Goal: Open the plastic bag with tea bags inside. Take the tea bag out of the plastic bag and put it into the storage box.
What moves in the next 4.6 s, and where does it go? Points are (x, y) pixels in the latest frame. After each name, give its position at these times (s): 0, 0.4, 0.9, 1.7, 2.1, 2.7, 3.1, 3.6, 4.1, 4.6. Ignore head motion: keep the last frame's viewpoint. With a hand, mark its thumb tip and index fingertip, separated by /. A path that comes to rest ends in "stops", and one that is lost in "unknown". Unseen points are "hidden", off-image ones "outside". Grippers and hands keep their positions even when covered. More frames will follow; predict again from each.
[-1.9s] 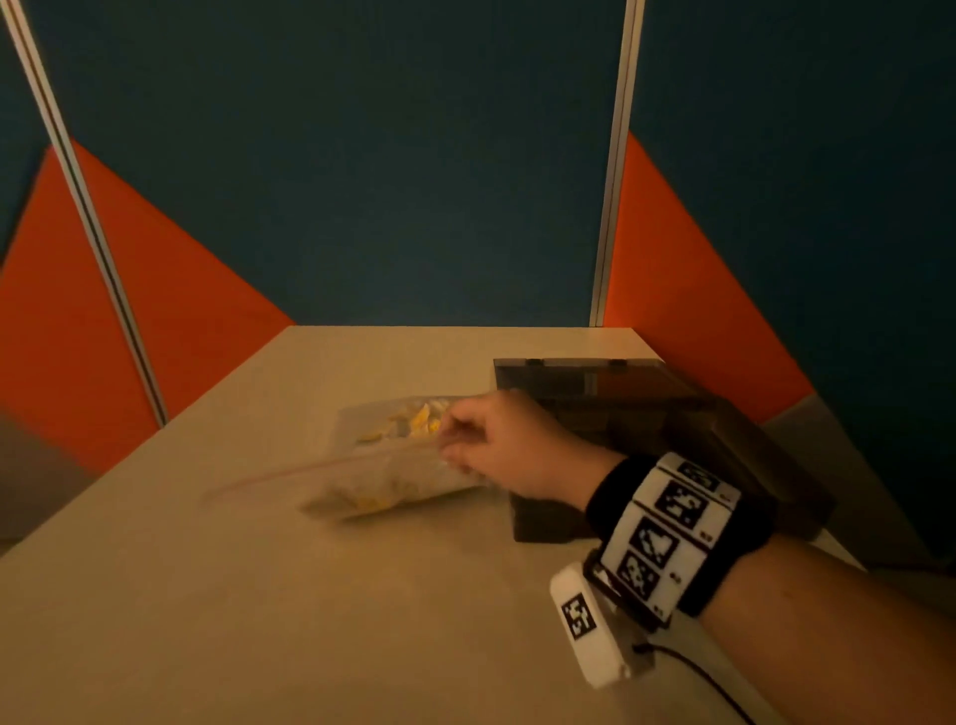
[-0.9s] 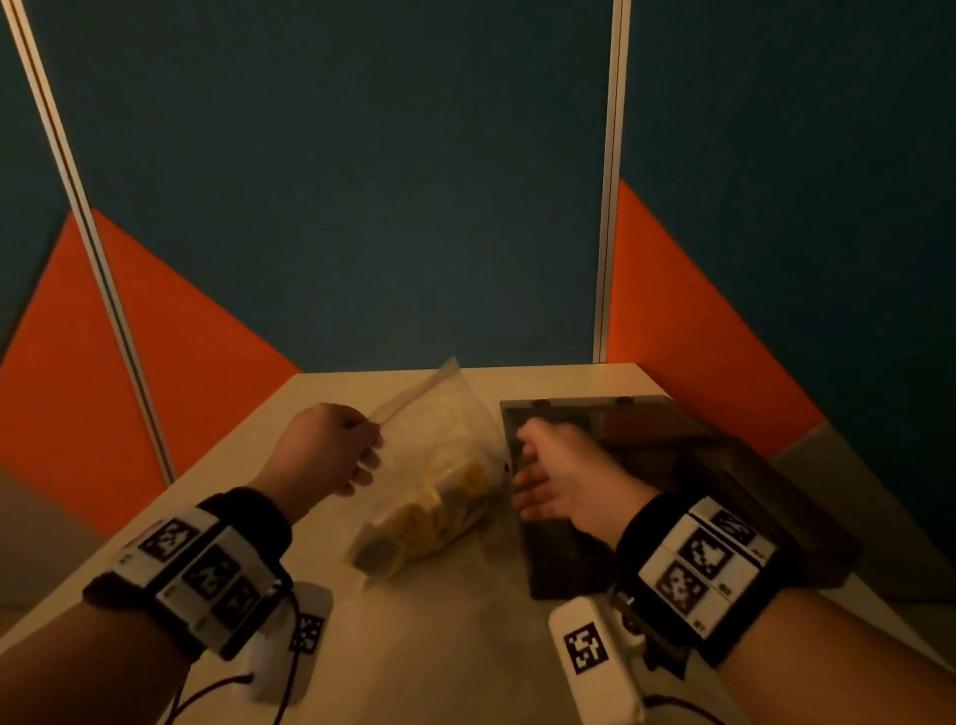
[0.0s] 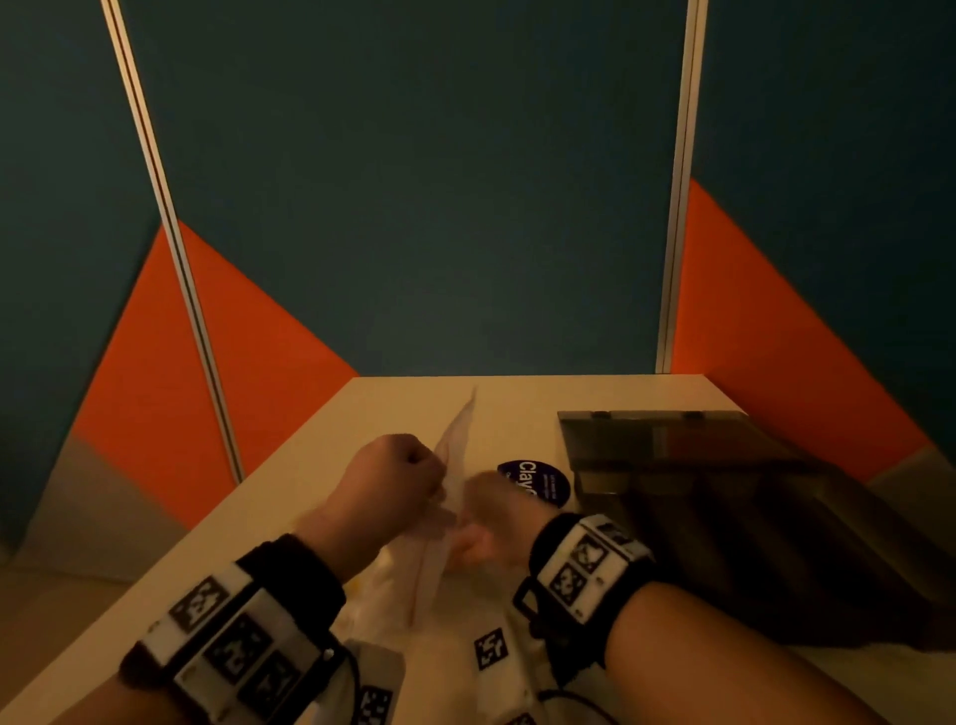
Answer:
clear zip plastic bag: (418, 531) (481, 520) (488, 508) (455, 553) (460, 542) (448, 550) (451, 552) (459, 546) (472, 534) (475, 527)
tea bag with yellow tag: hidden hidden hidden hidden hidden hidden hidden hidden (499, 488) (612, 431)
left hand: (435, 464)/(443, 479) (530, 467)/(523, 480) (489, 445)/(475, 450) (379, 534)/(467, 453) (459, 492)/(497, 414) (419, 514)/(486, 438) (431, 518)/(492, 443) (442, 510)/(499, 436) (434, 487)/(472, 417) (432, 484)/(463, 411)
right hand: (452, 499)/(437, 507) (507, 430)/(515, 458) (556, 479)/(564, 493) (519, 621)/(504, 573) (456, 517)/(439, 511) (453, 504)/(453, 510) (492, 527)/(487, 508) (462, 550)/(463, 531) (518, 461)/(493, 478) (619, 417)/(604, 424)

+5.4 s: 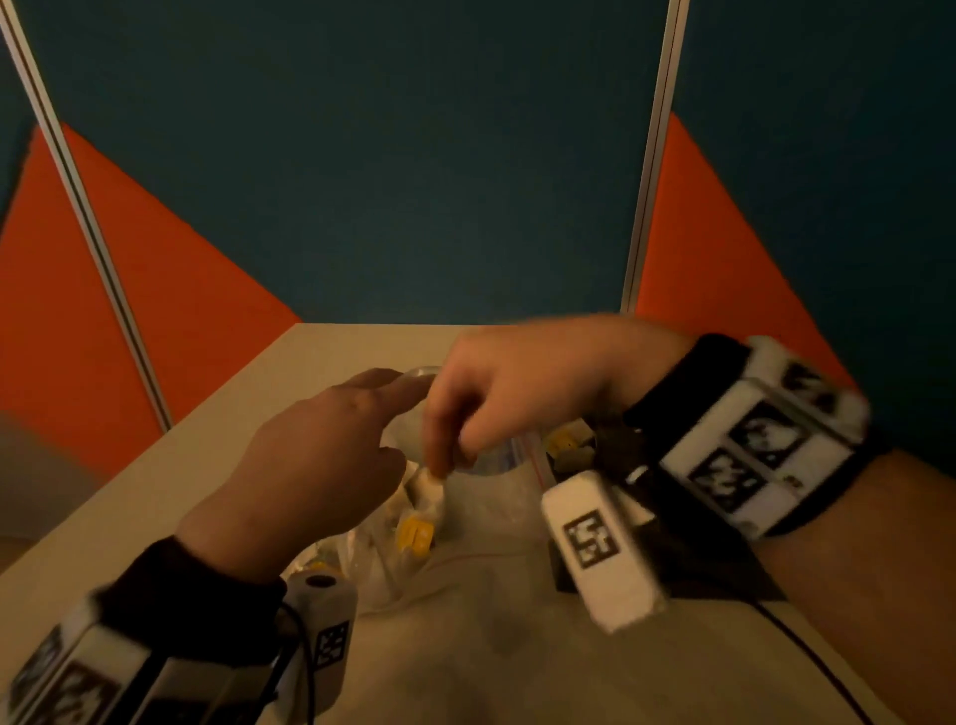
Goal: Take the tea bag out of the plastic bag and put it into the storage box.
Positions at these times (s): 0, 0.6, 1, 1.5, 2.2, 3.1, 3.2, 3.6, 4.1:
clear zip plastic bag: (426, 505) (409, 507) (398, 508) (404, 505) (415, 495) (411, 503) (402, 501) (391, 516) (405, 523)
tea bag with yellow tag: hidden hidden hidden (385, 466) (578, 456) (574, 448) stops
right hand: (450, 446)/(422, 476) (399, 463)/(401, 470) (350, 537)/(347, 518) (375, 463)/(373, 439) (585, 428)/(562, 446) (408, 501)/(385, 503) (392, 523)/(393, 504) (382, 542)/(390, 527) (401, 508)/(399, 490)

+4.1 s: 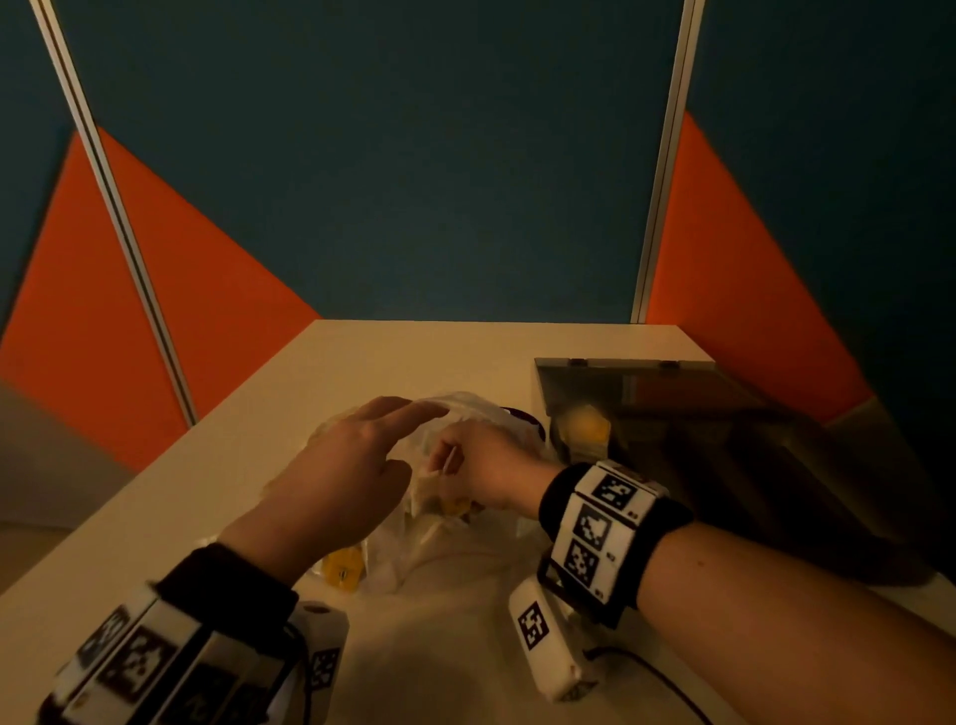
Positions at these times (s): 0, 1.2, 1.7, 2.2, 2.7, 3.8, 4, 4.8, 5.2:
clear zip plastic bag: (433, 501) (431, 489) (444, 486) (448, 483) (452, 480) (450, 474) (448, 479) (437, 490) (439, 486)
tangled pair of tea bags: hidden (473, 486) (500, 411) (608, 333) (607, 377) (601, 460) stops
left hand: (394, 460)/(451, 395) (398, 447)/(448, 378) (402, 449)/(449, 381) (398, 448)/(440, 380) (400, 449)/(444, 380) (399, 447)/(452, 373) (416, 443)/(466, 360) (401, 448)/(468, 362) (406, 454)/(470, 365)
right hand: (426, 490)/(424, 473) (460, 477)/(436, 434) (500, 412)/(487, 349) (615, 327)/(608, 322) (610, 373)/(600, 369) (571, 351)/(557, 360) (465, 447)/(439, 459) (426, 462)/(415, 465) (389, 563)/(415, 552)

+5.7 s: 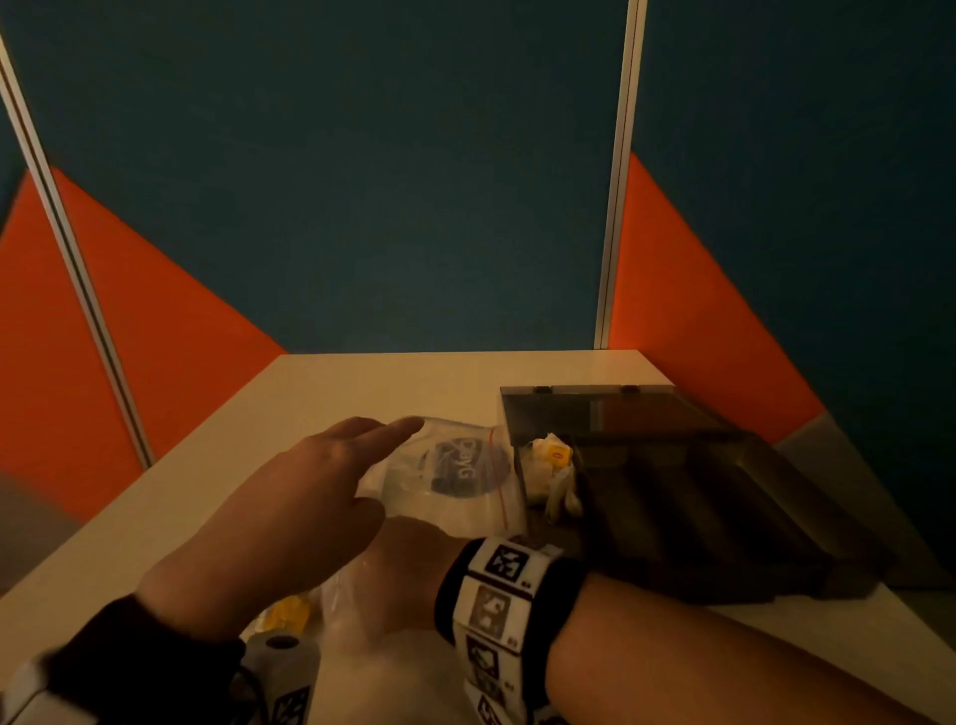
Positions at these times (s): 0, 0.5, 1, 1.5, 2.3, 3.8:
clear zip plastic bag: (411, 516) (394, 518) (396, 514) (396, 515) (396, 515) (352, 563)
small bunch of tea bags: hidden (446, 464) (595, 399) (605, 346) (574, 528) (556, 502)
left hand: (377, 491)/(431, 395) (352, 478)/(391, 386) (358, 479)/(394, 387) (354, 485)/(386, 391) (351, 491)/(388, 395) (221, 535)/(216, 550)
right hand: (340, 601)/(347, 571) (460, 441)/(434, 438) (624, 384)/(616, 395) (633, 333)/(628, 339) (576, 506)/(560, 522) (449, 634)/(405, 597)

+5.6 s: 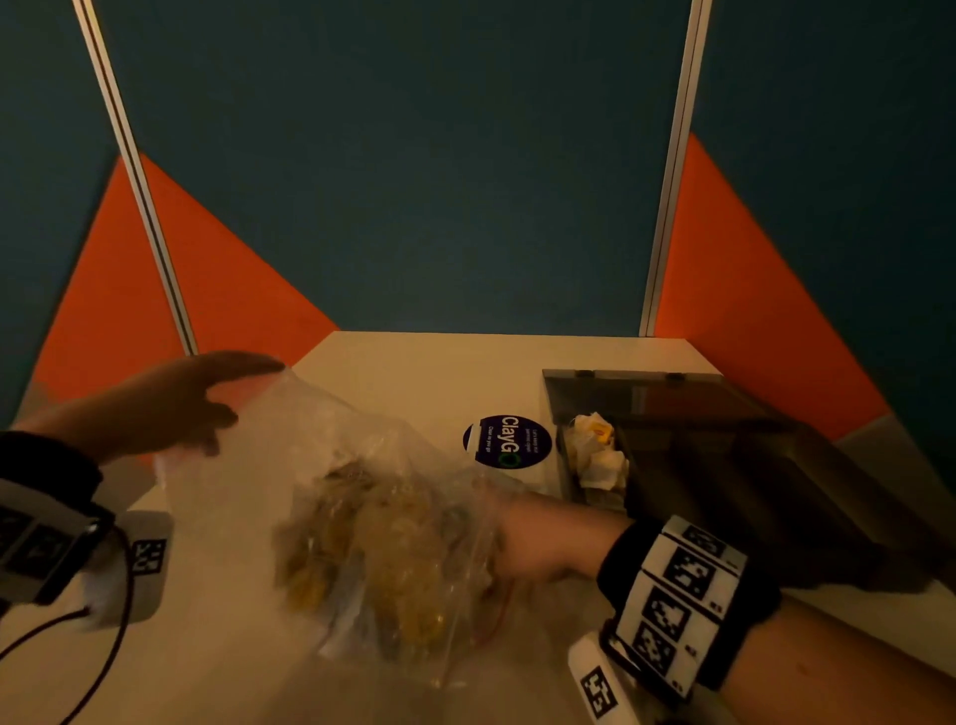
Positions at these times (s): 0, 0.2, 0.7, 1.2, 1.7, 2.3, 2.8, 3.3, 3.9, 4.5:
tea bag with yellow tag: hidden hidden hidden (469, 471) (559, 384) (598, 488) stops
left hand: (226, 420)/(293, 365) (301, 461)/(333, 404) (479, 537)/(445, 420) (412, 483)/(450, 465) (442, 498)/(457, 458) (406, 514)/(442, 419) (394, 519)/(427, 431) (397, 491)/(440, 444) (379, 507)/(420, 464) (363, 490)/(402, 455)
right hand: (481, 574)/(479, 562) (472, 537)/(468, 525) (446, 499)/(444, 487) (465, 463)/(459, 452) (567, 376)/(564, 336) (614, 485)/(588, 487) (486, 525)/(466, 521) (473, 519)/(446, 495) (419, 586)/(424, 582) (414, 527)/(403, 511)

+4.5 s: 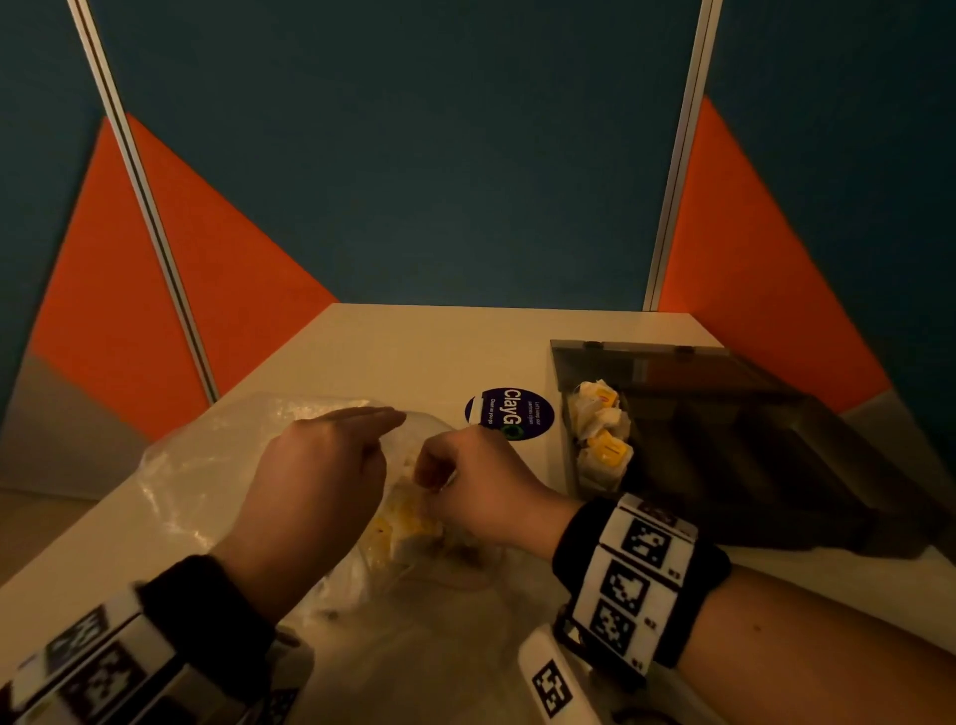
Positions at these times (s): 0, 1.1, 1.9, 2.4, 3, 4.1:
clear zip plastic bag: (341, 501) (344, 505) (342, 500) (337, 499) (342, 495) (358, 510)
tea bag with yellow tag: (411, 523) (615, 440) (611, 460) stops
left hand: (366, 457)/(405, 423) (380, 462)/(421, 425) (395, 468)/(425, 425) (397, 475)/(428, 415) (377, 482)/(420, 431) (426, 475)/(453, 412)
right hand: (417, 495)/(407, 479) (624, 425)/(595, 429) (629, 419)/(592, 429) (398, 538)/(391, 508) (385, 569)/(366, 523) (432, 556)/(427, 548)

